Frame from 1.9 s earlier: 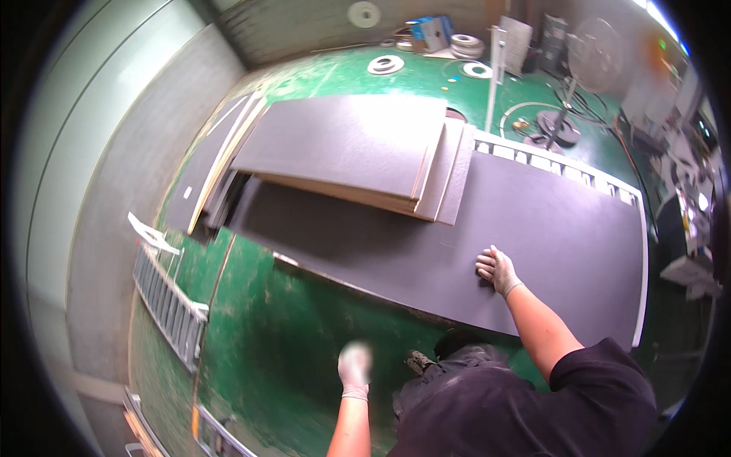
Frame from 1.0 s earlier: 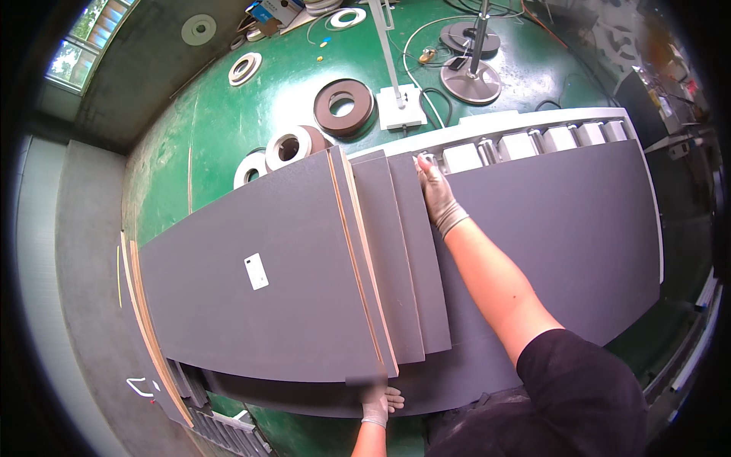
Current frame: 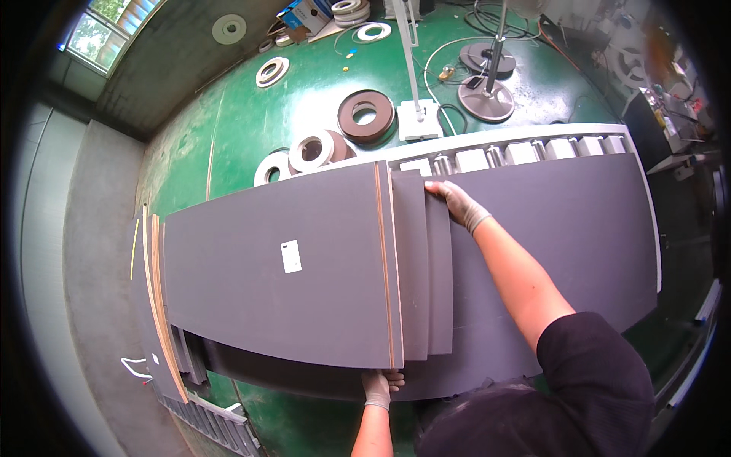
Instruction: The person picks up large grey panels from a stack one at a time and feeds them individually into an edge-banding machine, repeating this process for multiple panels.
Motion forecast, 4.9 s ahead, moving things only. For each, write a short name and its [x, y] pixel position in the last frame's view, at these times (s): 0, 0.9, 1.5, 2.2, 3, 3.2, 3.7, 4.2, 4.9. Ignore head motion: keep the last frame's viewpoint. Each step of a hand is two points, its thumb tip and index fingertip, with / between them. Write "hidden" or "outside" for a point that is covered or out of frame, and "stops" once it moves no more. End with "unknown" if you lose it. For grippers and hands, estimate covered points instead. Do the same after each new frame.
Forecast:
stack of grey panels: [303, 268] [307, 342] [359, 354] [596, 330] [640, 297] [639, 291] [616, 298] [628, 289] [669, 263]
left hand: [374, 359]/[392, 369] [353, 375]/[364, 361] [360, 407]/[373, 390] [515, 396]/[522, 373] [559, 384]/[559, 360] [561, 383]/[555, 362] [526, 365]/[518, 359] [515, 372]/[510, 367] [577, 362]/[574, 352]
right hand: [429, 186]/[418, 191] [451, 322]/[445, 305] [469, 310]/[458, 299] [606, 264]/[597, 265] [619, 268]/[610, 268] [615, 262]/[606, 263] [629, 238]/[613, 230] [637, 236]/[621, 229] [647, 223]/[633, 216]

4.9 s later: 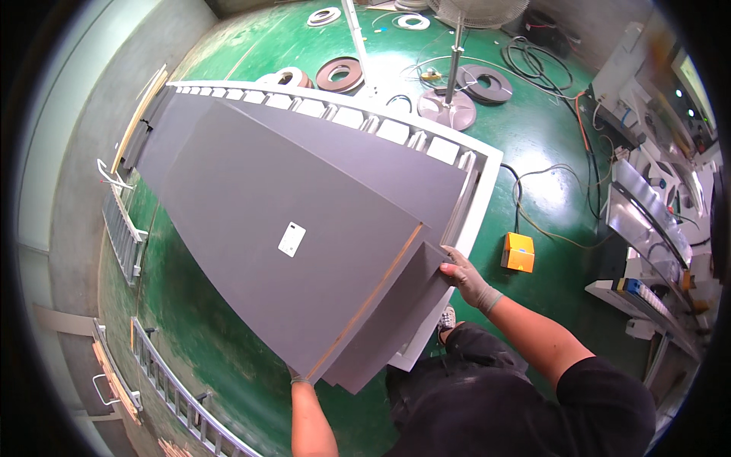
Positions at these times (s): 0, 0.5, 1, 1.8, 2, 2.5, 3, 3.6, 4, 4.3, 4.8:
stack of grey panels: [291, 242] [265, 206] stops
grey panel with white label: hidden [269, 223] [302, 254] [352, 311] [371, 318] [489, 240] [597, 264] [615, 272] [639, 287] [651, 295] [651, 297]
left hand: [293, 337]/[303, 330] [279, 328]/[265, 326] [333, 365]/[311, 353] outside/[346, 442] outside/[324, 442] [268, 371]/[276, 359] [442, 211]/[439, 218] [516, 226]/[502, 232] [576, 253]/[562, 260] [605, 262]/[591, 268] [603, 289]/[585, 294]
right hand: [443, 266]/[438, 249] [397, 210]/[391, 205] [470, 241]/[465, 256] [445, 294]/[434, 288] [485, 233]/[465, 240] [601, 263]/[579, 251] [624, 348]/[619, 328] [623, 326]/[619, 318] [644, 335]/[641, 325] [648, 354]/[650, 335] [628, 348]/[615, 329]

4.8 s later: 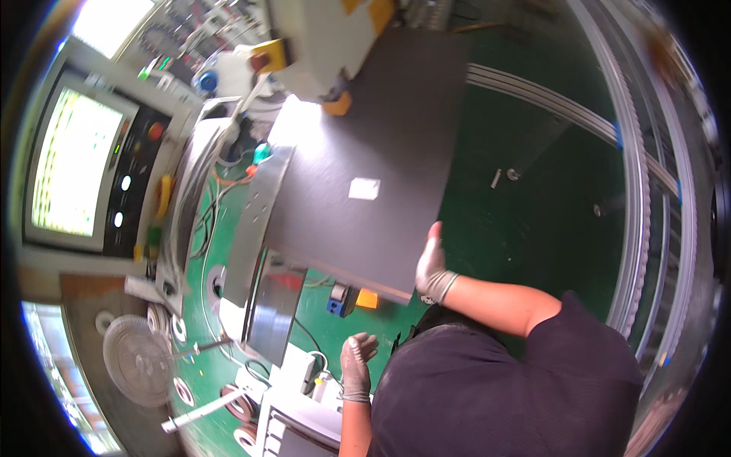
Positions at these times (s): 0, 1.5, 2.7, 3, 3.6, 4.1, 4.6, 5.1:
grey panel with white label: hidden outside outside outside [313, 415] [331, 327] [335, 277] [342, 243]
left hand: [348, 338]/[363, 336] outside outside outside outside [290, 450]/[303, 440] [292, 425]/[306, 417] [307, 404]/[324, 394]
right hand: [442, 222]/[420, 227] outside [305, 456]/[295, 444] [293, 425]/[299, 408] [373, 278]/[385, 281] [413, 217]/[420, 210] [397, 254]/[395, 257] [425, 184]/[411, 196]

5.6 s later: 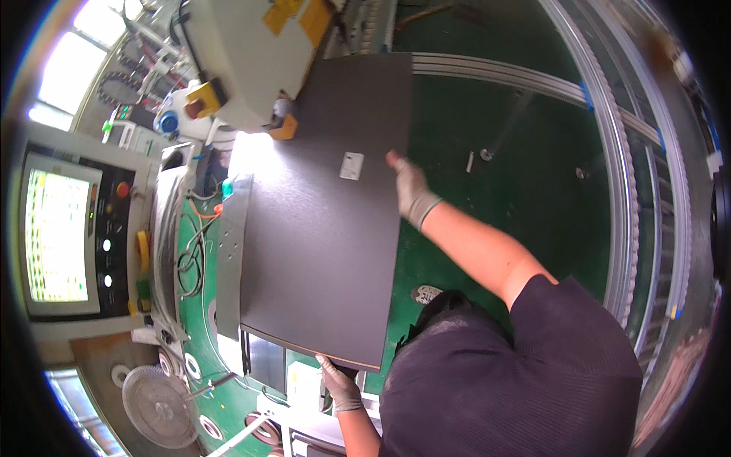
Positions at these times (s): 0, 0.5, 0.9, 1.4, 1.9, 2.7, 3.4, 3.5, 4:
grey panel with white label: [326, 211] [342, 161] [341, 130] hidden hidden hidden hidden hidden hidden
grey panel with white label: outside outside outside outside outside outside outside outside [404, 445]
left hand: [316, 357]/[330, 344] [359, 360]/[365, 363] [381, 371]/[381, 367] [362, 432]/[363, 423] outside outside [487, 439]/[486, 429] [505, 437]/[505, 425] outside/[507, 455]
right hand: [394, 152]/[385, 163] [368, 238]/[363, 246] [371, 220]/[372, 222] [371, 348]/[376, 345] [358, 369]/[361, 365] [393, 323]/[395, 316] [362, 423]/[363, 414] [346, 448]/[344, 441] [320, 437]/[325, 422]

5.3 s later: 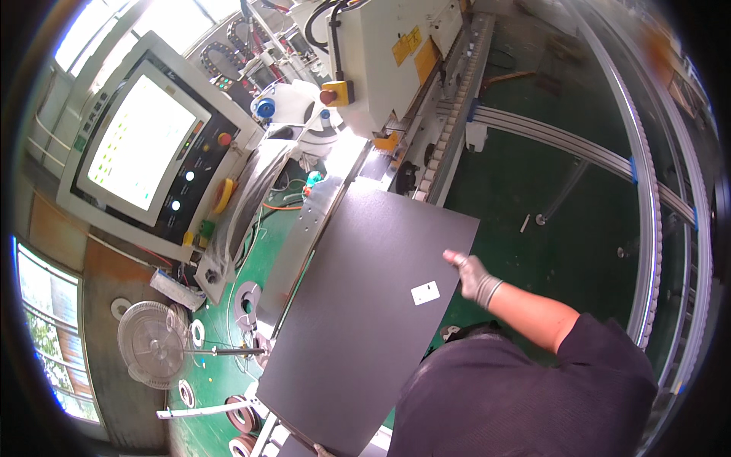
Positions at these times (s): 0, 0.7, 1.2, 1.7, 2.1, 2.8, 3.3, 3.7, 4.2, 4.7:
grey panel with white label: [365, 314] [374, 271] [391, 225] [410, 193] [409, 160] hidden hidden hidden hidden hidden
left hand: [310, 447]/[327, 440] [339, 403]/[356, 400] [362, 335]/[363, 345] [372, 316]/[387, 314] [375, 325]/[381, 325] outside outside outside outside outside
right hand: [449, 251]/[444, 251] [459, 215]/[448, 220] [464, 205]/[442, 217] [470, 213]/[449, 228] [470, 191]/[462, 197] [385, 380]/[386, 375] [413, 403]/[414, 394] [411, 393]/[411, 383] [396, 407]/[397, 398] [339, 443]/[343, 435]

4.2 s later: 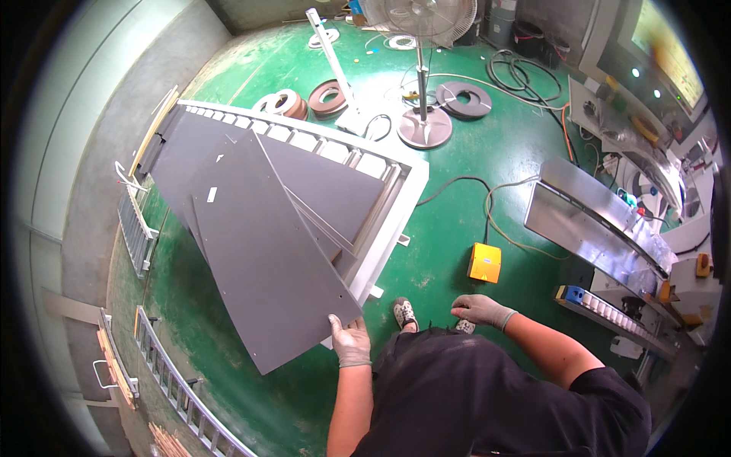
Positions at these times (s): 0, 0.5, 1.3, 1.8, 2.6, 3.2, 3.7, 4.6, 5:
grey panel with drilled holes: [263, 251] [281, 294] [404, 254] [601, 290] [628, 320] [635, 314] [657, 319] [649, 327] [662, 334]
left hand: [328, 315]/[336, 307] [300, 430]/[317, 429] [216, 359]/[222, 365] [217, 268]/[222, 269] [359, 229]/[359, 228] [416, 234]/[410, 237] [502, 274]/[495, 281] [541, 277]/[538, 269] [490, 284]/[483, 282]
right hand: [453, 312]/[455, 308] [403, 256]/[406, 253] [482, 202]/[493, 217] [607, 250]/[598, 260] [601, 353]/[591, 362] [573, 338]/[564, 328] [622, 358]/[618, 345] [608, 354]/[603, 334] [596, 341]/[588, 343]

